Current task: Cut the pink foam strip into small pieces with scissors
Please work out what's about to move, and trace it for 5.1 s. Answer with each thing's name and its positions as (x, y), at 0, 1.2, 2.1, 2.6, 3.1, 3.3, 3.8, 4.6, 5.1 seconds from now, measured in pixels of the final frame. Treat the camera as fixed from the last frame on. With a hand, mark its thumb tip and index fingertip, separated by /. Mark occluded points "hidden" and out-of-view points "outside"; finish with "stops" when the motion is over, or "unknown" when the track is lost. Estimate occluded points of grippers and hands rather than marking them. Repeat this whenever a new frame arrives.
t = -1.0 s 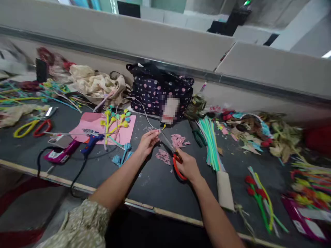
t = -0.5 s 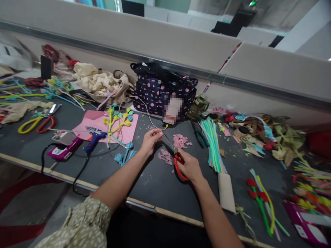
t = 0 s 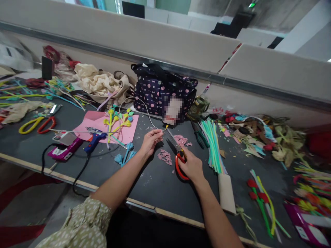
red-handled scissors: (177, 153) (175, 154) (175, 155) (175, 155) (175, 155) (177, 155) (180, 152) (186, 150) (186, 150)
small pink foam strip: (162, 133) (161, 134) (161, 135) (161, 135) (161, 135) (162, 134) (161, 133) (170, 150) hidden
left hand: (163, 133)/(161, 131) (164, 135)/(162, 133) (164, 134)/(161, 133) (164, 134)/(162, 133) (164, 135)/(161, 133) (163, 134)/(161, 132) (161, 135)/(161, 132) (166, 150)/(172, 151) (177, 157)/(181, 152)
right hand: (179, 157)/(180, 146) (177, 159)/(177, 148) (176, 159)/(177, 148) (176, 159)/(176, 148) (176, 160)/(175, 150) (179, 158)/(177, 148) (182, 157)/(183, 147) (187, 153)/(189, 144) (187, 153)/(189, 143)

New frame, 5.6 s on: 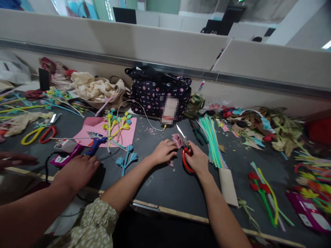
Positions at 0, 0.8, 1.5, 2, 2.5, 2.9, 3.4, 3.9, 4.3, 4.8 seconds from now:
red-handled scissors: (186, 147) (185, 147) (185, 147) (184, 148) (182, 149) (179, 153) (177, 154) stops
small pink foam strip: hidden hidden (172, 141) (164, 136) (161, 135) stops
left hand: (178, 154)/(180, 150) (177, 156)/(180, 151) (172, 142)/(172, 140) (167, 137)/(165, 134) (163, 135)/(162, 134) stops
right hand: (187, 151)/(188, 142) (186, 151)/(187, 142) (186, 151)/(187, 142) (185, 152)/(185, 143) (183, 154)/(183, 143) (180, 156)/(179, 147) (178, 158)/(177, 149) stops

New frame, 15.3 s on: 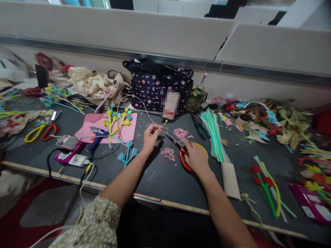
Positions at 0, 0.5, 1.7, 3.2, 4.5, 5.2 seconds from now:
small pink foam strip: hidden hidden hidden (167, 134) (161, 130) (160, 129)
left hand: (162, 129)/(161, 130) (162, 132)/(161, 132) (172, 143)/(174, 143) (167, 134)/(169, 134) (163, 129)/(161, 128) (161, 128)/(160, 127)

